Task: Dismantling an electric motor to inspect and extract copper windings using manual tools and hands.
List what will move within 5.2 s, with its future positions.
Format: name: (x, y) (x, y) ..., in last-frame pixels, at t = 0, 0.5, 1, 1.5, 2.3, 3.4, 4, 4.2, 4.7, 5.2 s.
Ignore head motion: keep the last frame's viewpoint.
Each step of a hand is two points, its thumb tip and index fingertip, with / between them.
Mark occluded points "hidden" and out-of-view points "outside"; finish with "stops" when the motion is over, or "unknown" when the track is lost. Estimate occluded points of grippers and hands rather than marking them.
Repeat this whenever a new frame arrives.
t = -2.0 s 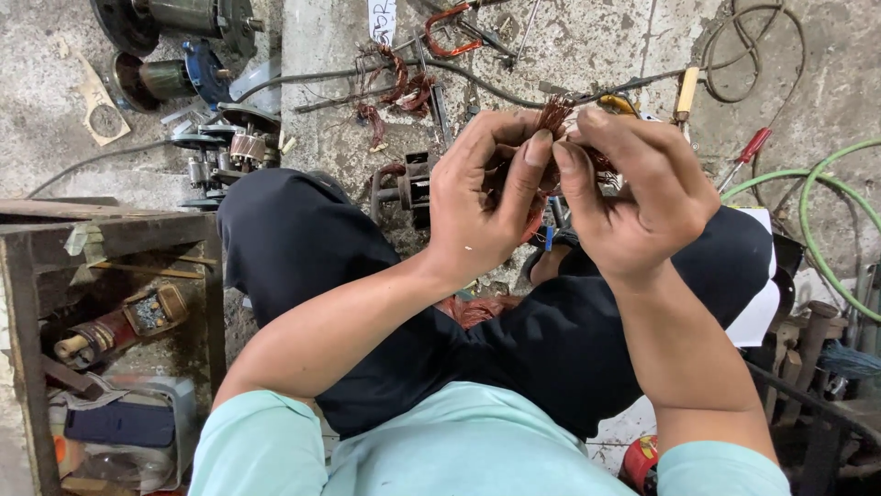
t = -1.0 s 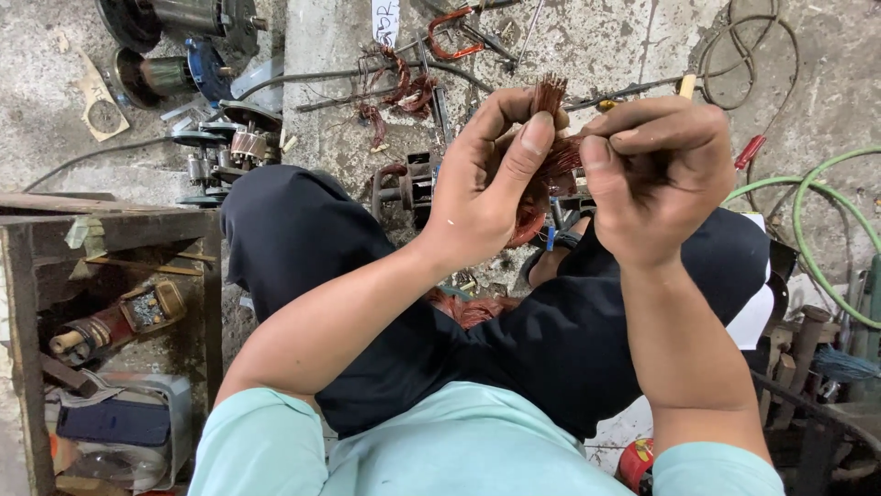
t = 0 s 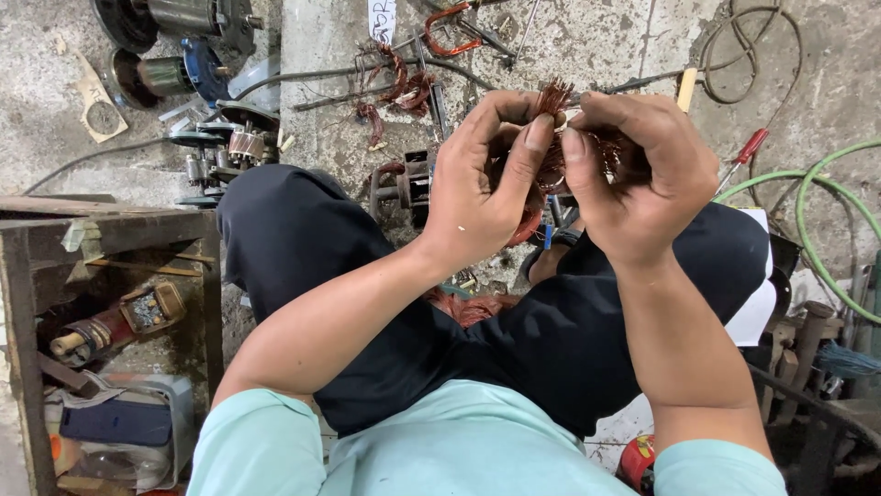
left hand: (542, 132)/(546, 120) (542, 131)/(547, 120) (547, 135)/(550, 121) (540, 129)/(547, 117) (544, 130)/(547, 118) (544, 128)/(553, 113) (543, 123)/(548, 112) (543, 123)/(549, 110) (541, 122)/(545, 108) (530, 116)/(543, 103)
right hand: (574, 126)/(592, 105) (572, 124)/(588, 104) (580, 121)/(615, 129) (580, 120)/(595, 90) (579, 120)/(599, 107) (579, 124)/(582, 88) (577, 119)/(578, 93) (574, 116)/(587, 95) (571, 116)/(607, 120) (574, 115)/(571, 64)

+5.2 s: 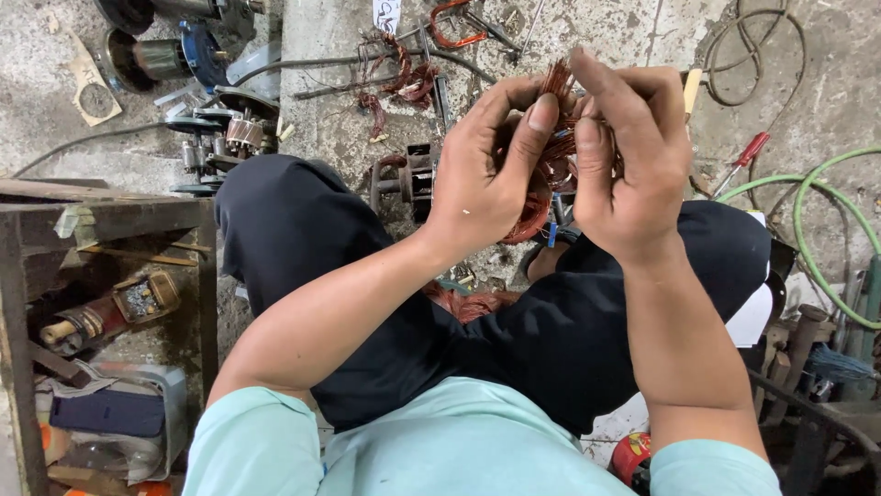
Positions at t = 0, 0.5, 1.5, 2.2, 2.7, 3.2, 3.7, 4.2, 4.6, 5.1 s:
left hand: (547, 112)/(559, 99) (555, 116)/(562, 106) (554, 117)/(559, 108) (556, 121)/(558, 111) (561, 125)/(563, 114) (554, 126)/(560, 114) (554, 124)/(560, 111) (557, 114)/(568, 109) stops
right hand: (592, 112)/(591, 60) (590, 116)/(614, 72) (584, 118)/(606, 91) (583, 124)/(596, 123) (584, 135)/(599, 119) (600, 116)/(616, 71) (589, 117)/(605, 110) (610, 117)/(609, 117) (585, 118)/(597, 73) (585, 113)/(609, 92)

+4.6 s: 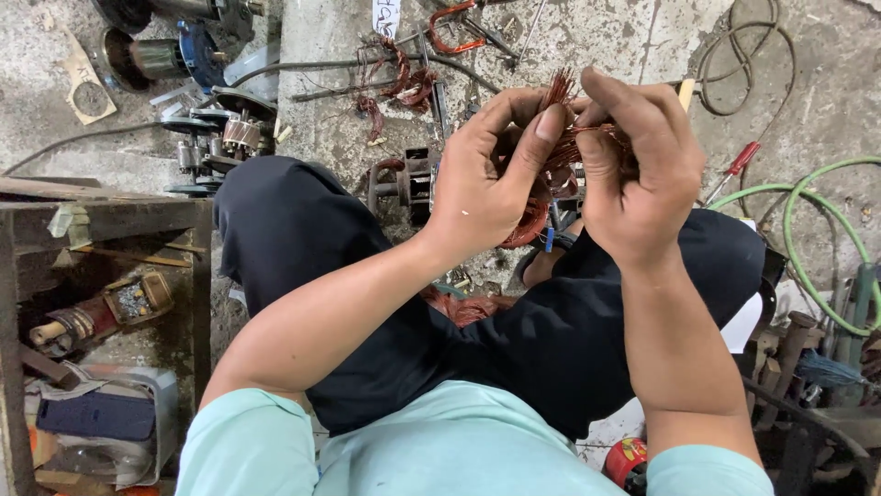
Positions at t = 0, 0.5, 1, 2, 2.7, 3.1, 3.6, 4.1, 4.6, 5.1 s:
right hand: (585, 124)/(598, 79) (585, 118)/(610, 98) (577, 138)/(597, 113) (585, 129)/(601, 98) (602, 121)/(614, 116) (592, 120)/(602, 94) (601, 119)/(626, 126) (599, 119)/(591, 78) (592, 120)/(596, 101) (594, 120)/(605, 113)

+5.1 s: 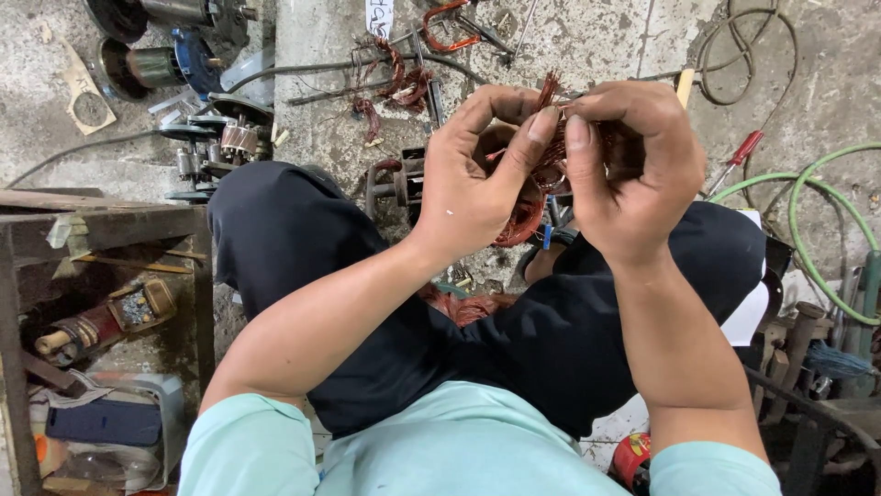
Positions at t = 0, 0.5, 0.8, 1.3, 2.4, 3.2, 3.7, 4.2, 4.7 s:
right hand: (581, 118)/(592, 111) (581, 118)/(594, 115) (599, 125)/(603, 114) (583, 121)/(588, 92) (584, 118)/(592, 118) (580, 116)/(588, 104) (580, 120)/(592, 121) (585, 118)/(583, 71) (581, 116)/(586, 88)

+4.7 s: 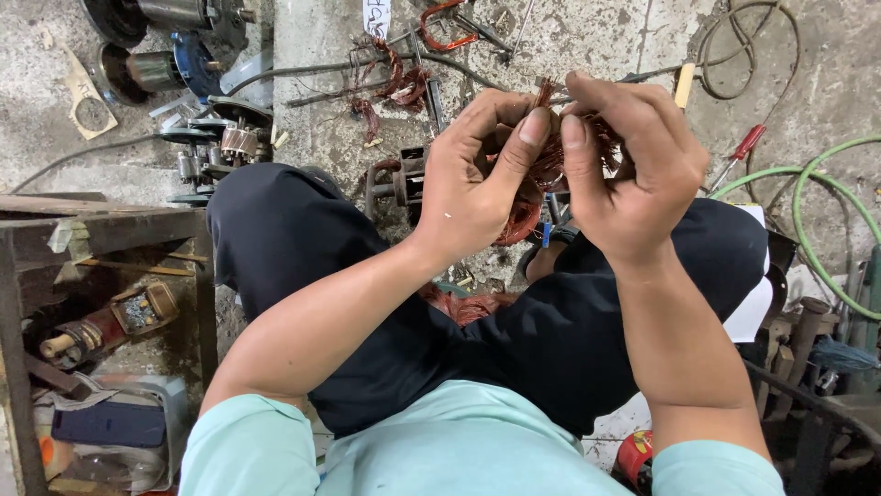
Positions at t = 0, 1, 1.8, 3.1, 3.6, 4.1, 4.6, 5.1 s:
right hand: (574, 113)/(579, 84) (554, 127)/(572, 85) (579, 112)/(580, 116) (561, 120)/(568, 90) (556, 117)/(572, 96) (556, 114)/(569, 75) (563, 117)/(580, 98) (564, 103)/(573, 108)

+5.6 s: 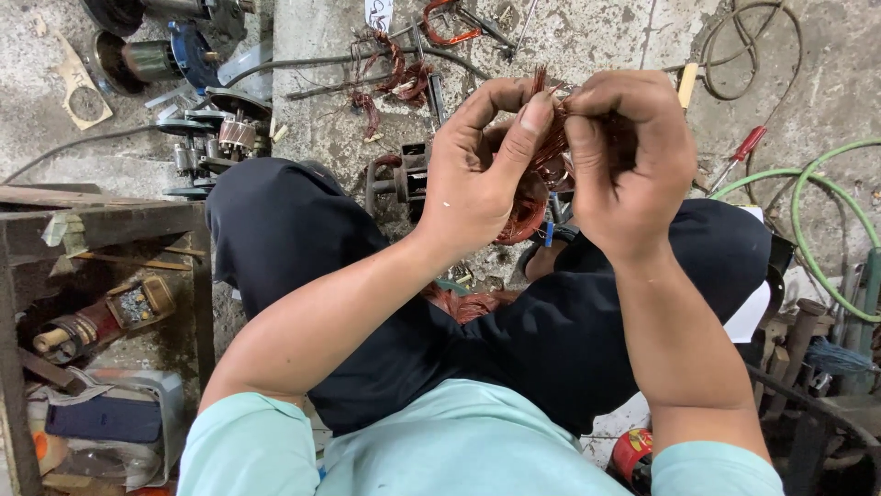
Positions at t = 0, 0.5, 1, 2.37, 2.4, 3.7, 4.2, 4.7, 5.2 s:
bundle of cut copper winding wire: (556, 138) (551, 140) (572, 145) (563, 142) (563, 142) (574, 150) (570, 142) (563, 142) (561, 144)
left hand: (540, 113)/(549, 106) (544, 114)/(551, 113) (549, 131)/(564, 121) (546, 122)/(554, 114) (546, 122)/(555, 114) (563, 134)/(571, 125) (553, 123)/(566, 123) (549, 123)/(561, 127) (547, 124)/(559, 121)
right hand: (577, 112)/(584, 104) (567, 120)/(587, 103) (604, 134)/(620, 117) (579, 130)/(597, 96) (579, 131)/(597, 95) (594, 121)/(602, 119) (604, 120)/(608, 123) (579, 131)/(606, 114) (575, 121)/(596, 74)

